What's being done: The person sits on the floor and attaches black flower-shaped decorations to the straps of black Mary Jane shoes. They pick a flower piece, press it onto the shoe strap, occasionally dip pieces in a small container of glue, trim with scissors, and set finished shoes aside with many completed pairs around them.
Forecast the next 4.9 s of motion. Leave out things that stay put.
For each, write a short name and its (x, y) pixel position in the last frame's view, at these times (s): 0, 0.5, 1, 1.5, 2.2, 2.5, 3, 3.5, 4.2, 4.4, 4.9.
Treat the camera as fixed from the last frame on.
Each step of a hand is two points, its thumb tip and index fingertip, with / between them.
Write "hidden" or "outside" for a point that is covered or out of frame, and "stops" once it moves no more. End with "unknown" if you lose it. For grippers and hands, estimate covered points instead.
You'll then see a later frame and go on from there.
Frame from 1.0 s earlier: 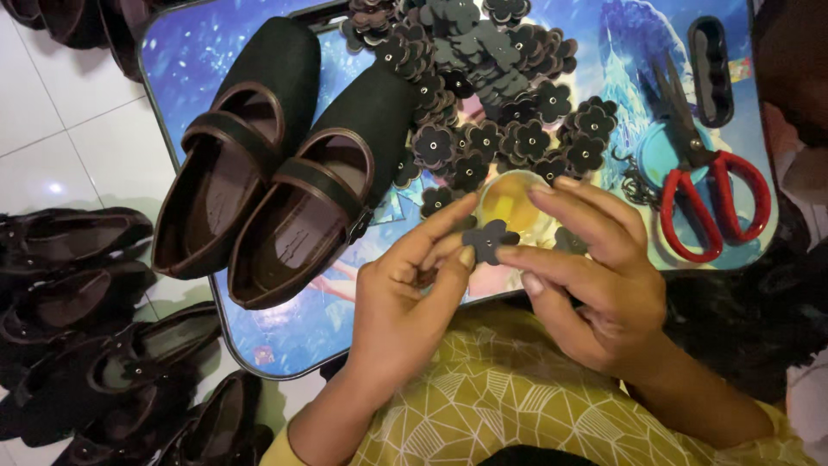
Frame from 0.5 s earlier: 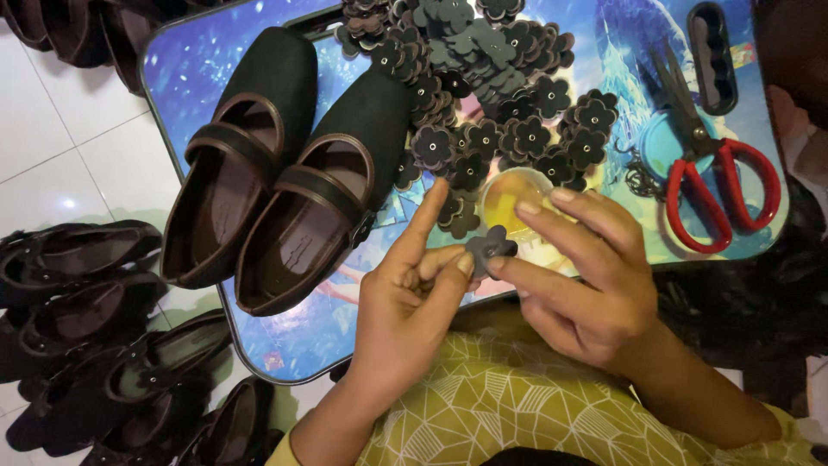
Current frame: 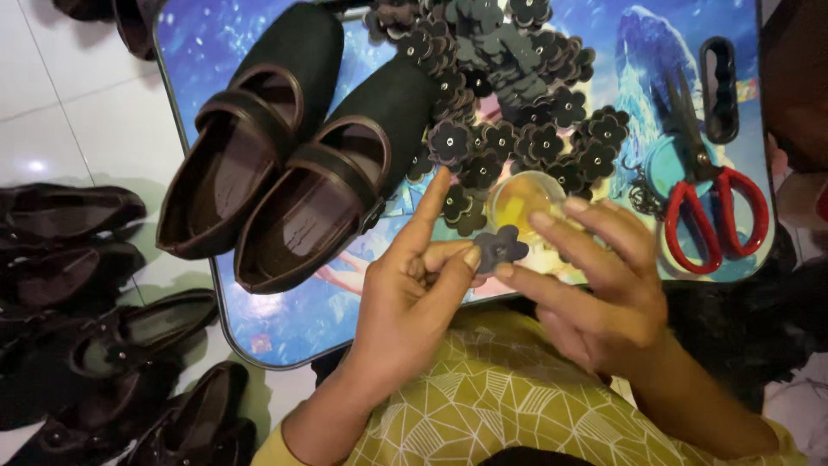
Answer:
black flower decoration: (499, 249) (500, 252) (487, 282) (523, 245) (635, 169) (580, 177) (414, 213) (349, 218) stops
black Mary Jane shoe: (339, 173) (339, 173) (339, 173) (357, 170) (411, 135) (406, 123) (390, 155) (367, 187) (364, 185) (364, 184) (354, 176)
left hand: (470, 259)/(436, 174) (474, 261)/(443, 178) (456, 277)/(437, 185) (340, 201)/(323, 163) (412, 161)/(384, 140) (414, 200)/(371, 145) (359, 221)/(343, 197) (361, 265)/(325, 226) (345, 227)/(331, 228) (349, 227)/(334, 225) (355, 228)/(330, 224)
right hand: (541, 279)/(506, 267) (544, 273)/(517, 261) (517, 273)/(523, 240) (555, 254)/(618, 182) (663, 201)/outside (607, 207)/(729, 115) (458, 208)/(442, 63) (382, 217)/(326, 101) (378, 214)/(322, 113) (383, 215)/(330, 113) (374, 217)/(319, 116)

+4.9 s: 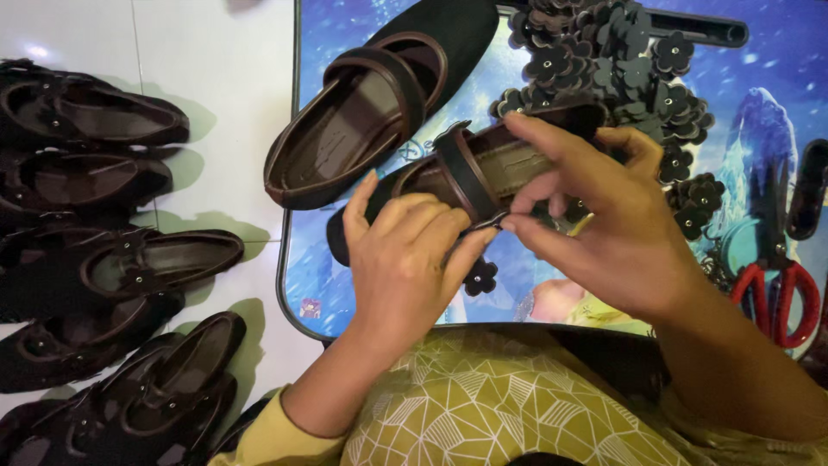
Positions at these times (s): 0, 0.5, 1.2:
black Mary Jane shoe: (466, 179) (468, 191) (479, 197)
left hand: (488, 236)/(464, 225) (501, 249)/(468, 242) (508, 249)/(477, 242)
right hand: (515, 232)/(514, 125) (513, 242)/(506, 146) (676, 220)/(767, 127)

